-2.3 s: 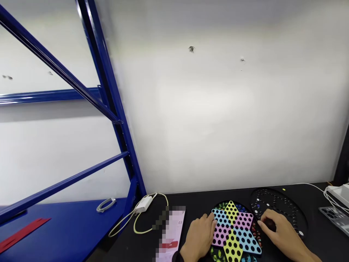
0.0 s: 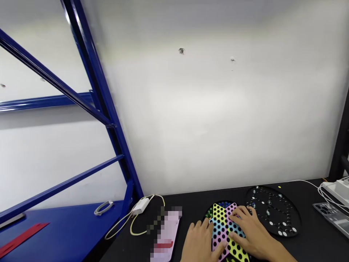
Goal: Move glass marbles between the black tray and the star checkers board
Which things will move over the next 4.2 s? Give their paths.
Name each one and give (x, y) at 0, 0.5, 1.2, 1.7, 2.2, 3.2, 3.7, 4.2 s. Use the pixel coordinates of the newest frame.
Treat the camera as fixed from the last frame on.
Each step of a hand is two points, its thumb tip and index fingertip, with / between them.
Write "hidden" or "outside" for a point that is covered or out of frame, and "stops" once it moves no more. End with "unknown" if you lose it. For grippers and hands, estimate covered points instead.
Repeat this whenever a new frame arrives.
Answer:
star checkers board: (228, 229) (227, 225) (227, 226) (232, 217) (230, 227) (224, 228) (224, 230) (225, 231)
handful of green marbles: (209, 213) hidden hidden (215, 221) (234, 223) (279, 227) stops
left hand: (224, 239)/(215, 225) (211, 211)/(211, 209) (210, 210)/(206, 221) (219, 211)/(219, 222) (233, 230)/(230, 208) (213, 213)/(214, 211) (212, 210)/(212, 210) (211, 210)/(208, 222)
right hand: (230, 233)/(227, 222) (231, 225)/(229, 216) (232, 225)/(231, 221) (223, 198)/(216, 212) unknown

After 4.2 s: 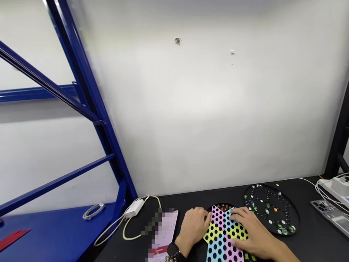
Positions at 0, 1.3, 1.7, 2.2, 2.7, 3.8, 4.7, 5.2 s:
star checkers board: (224, 232) (226, 233) (226, 234) (226, 233) (228, 231) (222, 225) (222, 229) (222, 232)
handful of teal marbles: hidden hidden hidden hidden (246, 220) (225, 207) (219, 206) (219, 208)
left hand: (210, 210)/(206, 223) (211, 217)/(211, 217) (211, 217)/(208, 229) (206, 209)/(205, 223) (239, 233)/(237, 224) (221, 221)/(215, 211) (206, 212)/(208, 211) (207, 211)/(203, 226)
right hand: (233, 243)/(228, 221) (232, 238)/(230, 224) (233, 238)/(230, 225) (231, 223)/(233, 219) (230, 209)/(226, 219) (223, 250)/(221, 219) (232, 256)/(224, 223) (233, 250)/(225, 225)

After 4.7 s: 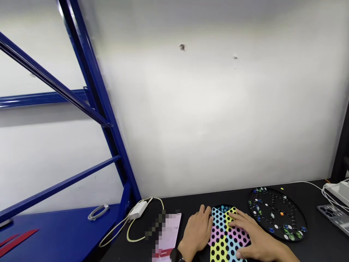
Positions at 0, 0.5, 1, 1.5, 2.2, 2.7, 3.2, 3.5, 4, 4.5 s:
star checkers board: (226, 233) (226, 235) (223, 234) (223, 234) (228, 233) (229, 240) (229, 235) stops
handful of red-brown marbles: hidden hidden hidden (241, 232) (260, 219) (275, 210) stops
handful of teal marbles: (223, 209) (223, 211) (223, 211) (223, 211) (219, 210) hidden hidden hidden hidden (243, 231)
handful of yellow-green marbles: hidden hidden hidden hidden (238, 213) (230, 215) (225, 212) (226, 211) (226, 211) (221, 214)
left hand: (210, 215)/(211, 214) (211, 214)/(207, 229) (209, 206)/(206, 225) (246, 239)/(243, 226) (229, 233)/(217, 215) (214, 220)/(216, 217) (214, 220)/(215, 221) (214, 219)/(213, 229) (211, 207)/(209, 225) (244, 240)/(240, 222)
right hand: (236, 261)/(228, 226) (238, 255)/(229, 229) (234, 217)/(234, 215) unknown

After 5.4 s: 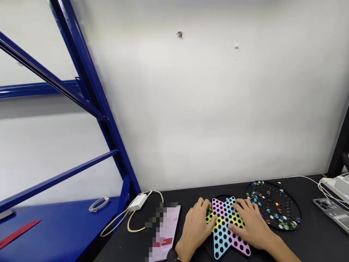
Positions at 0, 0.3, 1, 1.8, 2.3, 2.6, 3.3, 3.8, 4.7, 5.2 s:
star checkers board: (226, 222) (226, 220) (227, 223) (226, 220) (226, 220) (226, 220) (230, 225) (223, 215) (221, 212) (220, 212)
handful of yellow-green marbles: (209, 212) (209, 210) (210, 214) (210, 218) (232, 235) (230, 233) hidden hidden (269, 209) (269, 209)
left hand: (213, 215)/(211, 211) (212, 212)/(211, 205) (211, 209)/(211, 217) (216, 206)/(215, 220) (237, 226)/(238, 225) (239, 228)/(233, 223) (229, 221)/(225, 212) (223, 219)/(222, 205) (236, 235)/(236, 217) (236, 234)/(236, 217)
right hand: (231, 223)/(230, 208) (231, 224)/(230, 208) (232, 225)/(230, 210) (231, 203)/(229, 214) (231, 207)/(236, 229) (226, 206)/(226, 231) (248, 192)/(258, 204) (245, 202)/(245, 202) (234, 239)/(223, 218) (236, 228)/(229, 217)

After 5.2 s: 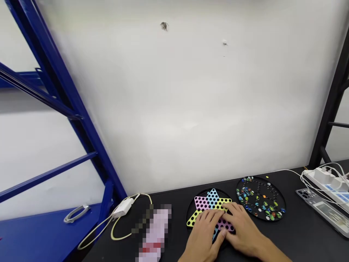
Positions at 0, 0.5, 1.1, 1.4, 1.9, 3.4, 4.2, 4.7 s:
handful of red-brown marbles: (261, 198) hidden hidden hidden hidden (254, 184) (264, 186) hidden
right hand: (227, 225)/(220, 215) (255, 210)/(255, 213) (251, 181)/(250, 182) (249, 187)/(252, 190) (256, 179)/(256, 182) (249, 173)/(249, 182) (257, 174)/(255, 180) (274, 211)/(274, 214)

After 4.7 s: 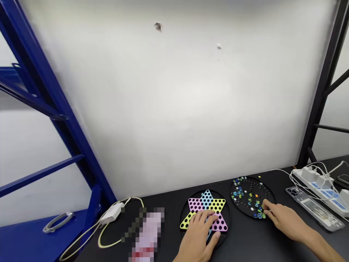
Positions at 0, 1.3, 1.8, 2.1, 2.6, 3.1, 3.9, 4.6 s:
handful of red-brown marbles: hidden (220, 210) (224, 212) (226, 214) stops
right hand: (266, 210)/(266, 213) (216, 207)/(218, 215) (219, 208)/(216, 210) (240, 189)/(238, 189) (240, 186)/(240, 187) (236, 190)/(236, 191) (245, 189)/(244, 187) (248, 181)/(254, 191)

